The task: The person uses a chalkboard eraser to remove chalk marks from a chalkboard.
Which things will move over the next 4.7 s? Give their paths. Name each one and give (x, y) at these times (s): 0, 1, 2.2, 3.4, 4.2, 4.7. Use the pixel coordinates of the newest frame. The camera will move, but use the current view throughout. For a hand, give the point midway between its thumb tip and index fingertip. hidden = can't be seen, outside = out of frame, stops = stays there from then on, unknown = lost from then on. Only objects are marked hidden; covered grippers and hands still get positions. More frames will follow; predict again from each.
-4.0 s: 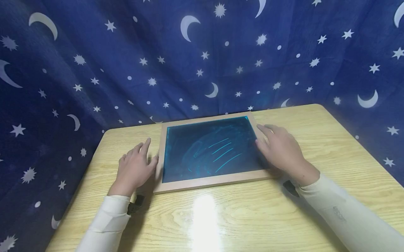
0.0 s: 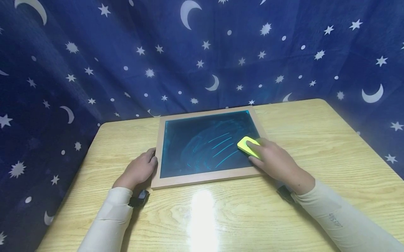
yellow chalkboard eraser: (250, 147) (243, 152) (237, 158) (250, 147) (243, 151) (238, 155)
right hand: (250, 151) (243, 157) (237, 163) (250, 151) (244, 157) (239, 161)

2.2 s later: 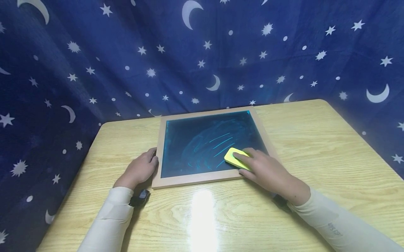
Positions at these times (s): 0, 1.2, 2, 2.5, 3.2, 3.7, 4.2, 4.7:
yellow chalkboard eraser: (238, 158) (251, 147) (244, 152) (239, 155) (234, 157) (231, 160) (227, 162) (231, 160)
right hand: (238, 163) (251, 152) (245, 157) (240, 161) (235, 163) (231, 165) (228, 169) (232, 165)

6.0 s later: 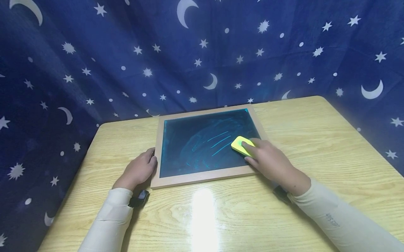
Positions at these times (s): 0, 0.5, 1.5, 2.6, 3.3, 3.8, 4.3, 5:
yellow chalkboard eraser: (244, 146) (232, 157) (243, 146) (249, 141) (244, 142) (239, 145) (233, 152) (228, 156)
right hand: (245, 152) (233, 163) (243, 151) (252, 145) (245, 147) (241, 150) (235, 159) (231, 162)

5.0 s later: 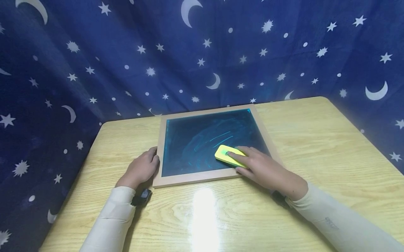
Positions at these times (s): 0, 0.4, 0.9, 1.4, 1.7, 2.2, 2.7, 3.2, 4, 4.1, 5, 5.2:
yellow chalkboard eraser: (230, 156) (238, 146) (246, 142) (248, 141) (246, 142) (235, 146) (222, 154) (216, 157) (223, 153) (226, 152) (239, 143) (240, 142)
right hand: (233, 162) (240, 151) (248, 146) (249, 146) (247, 148) (237, 152) (225, 162) (217, 165) (225, 160) (228, 158) (243, 148) (244, 147)

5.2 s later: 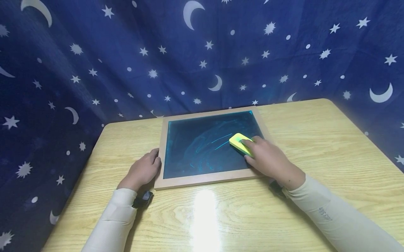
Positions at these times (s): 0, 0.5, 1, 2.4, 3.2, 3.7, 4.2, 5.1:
right hand: (246, 149) (250, 146) (251, 144) (248, 143) (242, 147) (238, 152) (238, 152) (246, 146)

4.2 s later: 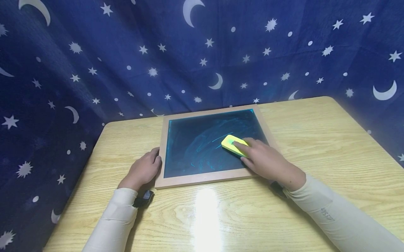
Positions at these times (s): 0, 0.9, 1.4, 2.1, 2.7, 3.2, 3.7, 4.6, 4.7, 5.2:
yellow chalkboard eraser: (236, 146) (243, 139) (243, 138) (236, 142) (229, 149) (233, 146) (241, 139) (231, 146) (227, 150) (218, 161)
right hand: (239, 151) (247, 145) (246, 144) (239, 149) (233, 157) (236, 152) (244, 145) (234, 153) (230, 157) (222, 169)

